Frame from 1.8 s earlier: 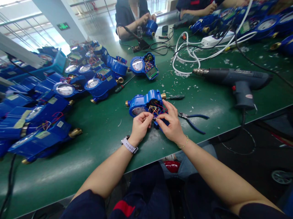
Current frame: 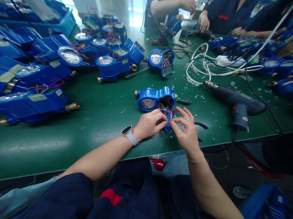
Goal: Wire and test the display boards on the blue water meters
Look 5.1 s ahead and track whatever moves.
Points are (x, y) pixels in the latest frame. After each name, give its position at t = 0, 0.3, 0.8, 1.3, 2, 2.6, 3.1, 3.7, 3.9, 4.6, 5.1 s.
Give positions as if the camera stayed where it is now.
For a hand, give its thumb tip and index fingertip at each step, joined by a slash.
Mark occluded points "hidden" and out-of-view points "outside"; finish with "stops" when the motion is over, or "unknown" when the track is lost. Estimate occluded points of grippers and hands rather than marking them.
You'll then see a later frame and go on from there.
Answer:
left hand: (167, 121)/(166, 121) (166, 121)/(165, 121) (165, 114)/(164, 115) (164, 116)/(163, 118) (162, 117)/(159, 117) (162, 118)/(161, 118) (162, 118)/(161, 118) (162, 115)/(161, 117) (163, 114)/(162, 117) (162, 114)/(161, 117) (164, 116)/(163, 115)
right hand: (171, 121)/(170, 123) (168, 121)/(168, 121) (166, 120)/(166, 118) (167, 122)/(167, 118) (165, 121)/(163, 115) (163, 117)/(161, 117) (165, 116)/(164, 117) stops

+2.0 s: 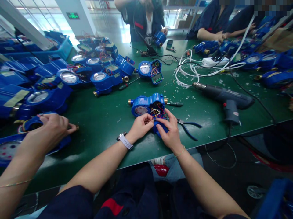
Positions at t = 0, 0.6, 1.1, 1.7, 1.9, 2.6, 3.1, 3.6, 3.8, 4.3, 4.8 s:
right hand: (158, 124)/(155, 119) (156, 121)/(154, 122) (158, 120)/(157, 122) (158, 120)/(157, 122) (158, 120)/(157, 121) (156, 120)/(156, 121) (158, 120)/(157, 122) (158, 121)/(156, 122) (158, 121)/(156, 122) (157, 120)/(157, 118) (158, 118)/(156, 119)

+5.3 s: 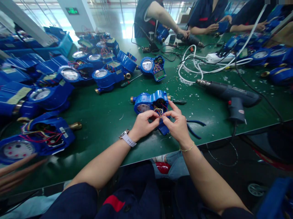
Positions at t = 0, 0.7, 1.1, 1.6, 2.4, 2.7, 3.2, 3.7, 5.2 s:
left hand: (159, 119)/(159, 120) (161, 115)/(159, 117) (161, 114)/(158, 117) (160, 113)/(158, 116) (162, 115)/(158, 117) (160, 113)/(157, 115) (160, 114)/(159, 116) (160, 115)/(157, 118) (161, 119)/(160, 120)
right hand: (163, 117)/(162, 118) (163, 114)/(162, 117) (161, 116)/(161, 115) (164, 116)/(163, 118) (160, 117)/(160, 118) (165, 115)/(163, 117) (168, 118)/(168, 116) (158, 119)/(155, 117) (165, 120)/(165, 116)

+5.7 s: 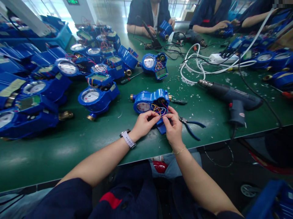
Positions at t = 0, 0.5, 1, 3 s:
right hand: (164, 117)/(162, 118) (164, 118)/(163, 116) (163, 118)/(162, 117) (233, 120)/(254, 114)

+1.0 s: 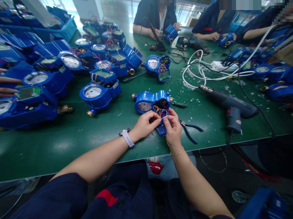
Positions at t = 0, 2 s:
right hand: (164, 119)/(162, 119) (230, 126)/(250, 122)

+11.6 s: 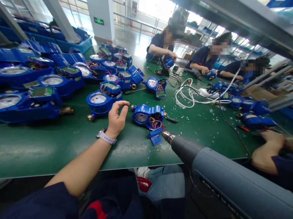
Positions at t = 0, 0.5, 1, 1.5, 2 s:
dark grey heat gun: hidden hidden hidden (222, 130) (215, 122)
left hand: (126, 106)/(128, 104) (127, 107)/(128, 105) (133, 111)/(135, 110) (148, 126)/(149, 125) (151, 128)/(149, 130)

